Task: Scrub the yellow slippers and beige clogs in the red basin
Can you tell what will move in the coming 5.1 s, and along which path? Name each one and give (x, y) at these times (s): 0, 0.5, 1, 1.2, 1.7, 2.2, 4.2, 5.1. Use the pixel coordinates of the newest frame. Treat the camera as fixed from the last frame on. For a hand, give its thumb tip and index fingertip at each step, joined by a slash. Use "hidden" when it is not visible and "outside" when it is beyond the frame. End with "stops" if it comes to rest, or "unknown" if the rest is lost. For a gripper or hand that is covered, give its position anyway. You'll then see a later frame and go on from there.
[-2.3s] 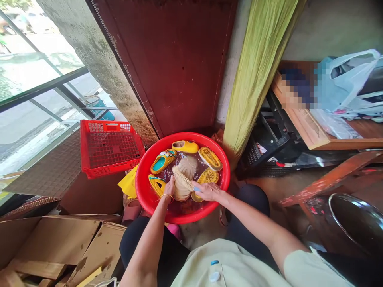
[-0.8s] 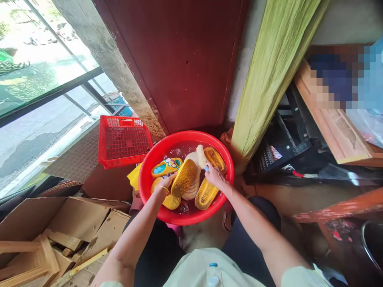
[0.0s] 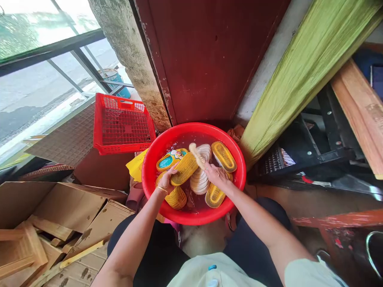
cream scrubbing brush: (199, 158) (185, 167) (190, 165) (206, 166) (214, 180) (222, 172) (203, 160) (197, 152)
small yellow slipper with green dinosaur: (184, 169) (184, 171) (184, 174) (190, 177) (198, 184) (195, 184) hidden (192, 172)
left hand: (177, 170)/(182, 165) (164, 164)/(182, 165) (177, 170)/(182, 168) (187, 177)/(180, 168) (195, 195)/(188, 176) (194, 198)/(188, 182) unknown
right hand: (204, 173)/(204, 164) (196, 181)/(195, 171) (200, 179)/(200, 171) (209, 174)/(210, 168) (219, 191)/(218, 179) (224, 185)/(225, 175) (208, 171)/(207, 160) (205, 169)/(204, 158)

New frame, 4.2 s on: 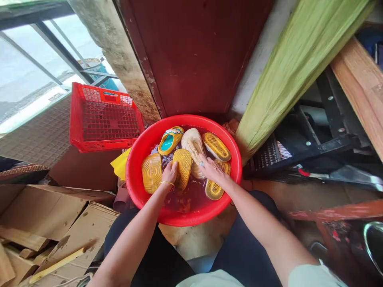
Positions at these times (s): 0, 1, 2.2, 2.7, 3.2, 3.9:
cream scrubbing brush: (196, 153) (189, 144) (206, 150) (196, 158) (188, 177) (190, 168)
right hand: (202, 165)/(201, 153) (198, 162)/(197, 150) (209, 163)/(207, 153) (201, 171)/(199, 159) (201, 194)/(195, 180) (192, 175)/(190, 163)

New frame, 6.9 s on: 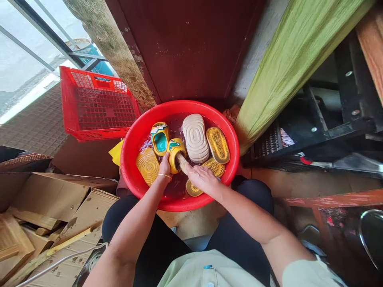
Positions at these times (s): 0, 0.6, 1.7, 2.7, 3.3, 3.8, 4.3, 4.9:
cream scrubbing brush: (184, 164) (184, 171) (184, 171) (186, 164) (187, 171) (206, 149) (197, 140) (187, 135)
small yellow slipper with green dinosaur: (177, 155) (175, 154) (176, 155) (179, 158) (177, 152) (176, 144) (175, 133) (166, 136)
right hand: (193, 174)/(186, 164) (195, 180)/(189, 171) (196, 179)/(189, 173) (189, 165)/(186, 158) (194, 176)/(191, 172) (218, 157)/(212, 149) (202, 151)/(199, 138) (195, 155)/(192, 141)

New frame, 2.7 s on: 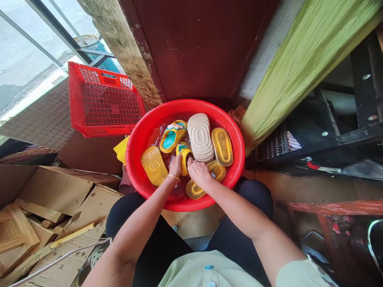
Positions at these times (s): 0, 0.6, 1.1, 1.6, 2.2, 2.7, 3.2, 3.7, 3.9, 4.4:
cream scrubbing brush: (190, 163) (192, 171) (212, 149) (203, 140) (194, 135) (194, 133) (195, 132) (200, 128) stops
small yellow slipper with green dinosaur: (184, 157) (182, 151) (182, 144) (181, 133) (172, 135) (172, 134) (174, 135) (183, 136) (182, 135) (181, 140)
left hand: (179, 153)/(182, 158) (180, 152)/(177, 151) unknown
right hand: (194, 165)/(191, 158) (199, 176)/(196, 172) (224, 158)/(218, 150) (208, 151)/(205, 139) (202, 156)/(199, 141) (203, 155)/(201, 139) (203, 156)/(202, 139) (201, 153)/(205, 136) stops

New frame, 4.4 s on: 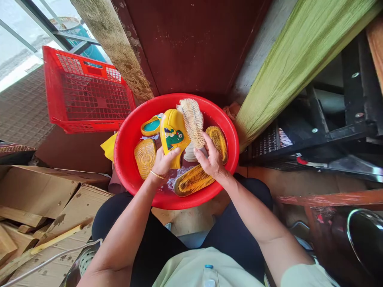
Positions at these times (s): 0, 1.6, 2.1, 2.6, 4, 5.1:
cream scrubbing brush: (193, 123) (177, 148) (179, 144) (170, 160) (184, 134) (185, 148)
small yellow slipper with green dinosaur: (174, 136) (159, 164) (167, 163) (155, 153) (155, 151) (167, 159)
left hand: (181, 148)/(181, 144) (162, 146)/(178, 148) (166, 146)/(183, 148) (148, 142)/(172, 144) (171, 152)/(177, 148) (172, 155)/(165, 147)
right hand: (196, 150)/(201, 130) (184, 165)/(180, 153) (185, 158)/(182, 146) (182, 180)/(175, 166) (188, 149)/(189, 136) (187, 162)/(187, 150)

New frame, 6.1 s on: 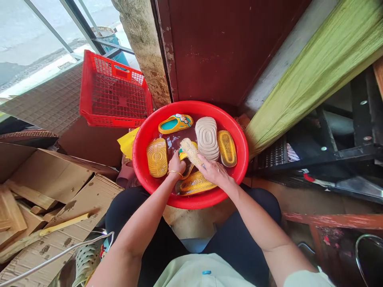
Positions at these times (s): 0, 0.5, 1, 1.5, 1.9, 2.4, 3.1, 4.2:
cream scrubbing brush: (191, 153) (194, 151) (221, 142) (213, 151) (207, 158) (197, 148) (218, 140) (187, 161)
small yellow slipper with green dinosaur: (186, 160) (182, 157) (176, 145) stops
beige clog: (207, 139) (207, 139) (207, 139) (204, 143) (198, 143) (200, 146) (198, 156) (200, 154)
left hand: (184, 163)/(181, 151) (180, 160)/(174, 150) (199, 160)/(199, 150) (202, 160)/(189, 147) (203, 166)/(184, 145) (199, 169)/(184, 144) (191, 165)/(184, 149) (179, 153)/(183, 156)
right hand: (198, 166)/(196, 155) (195, 163)/(195, 152) (219, 154)/(224, 144) unknown

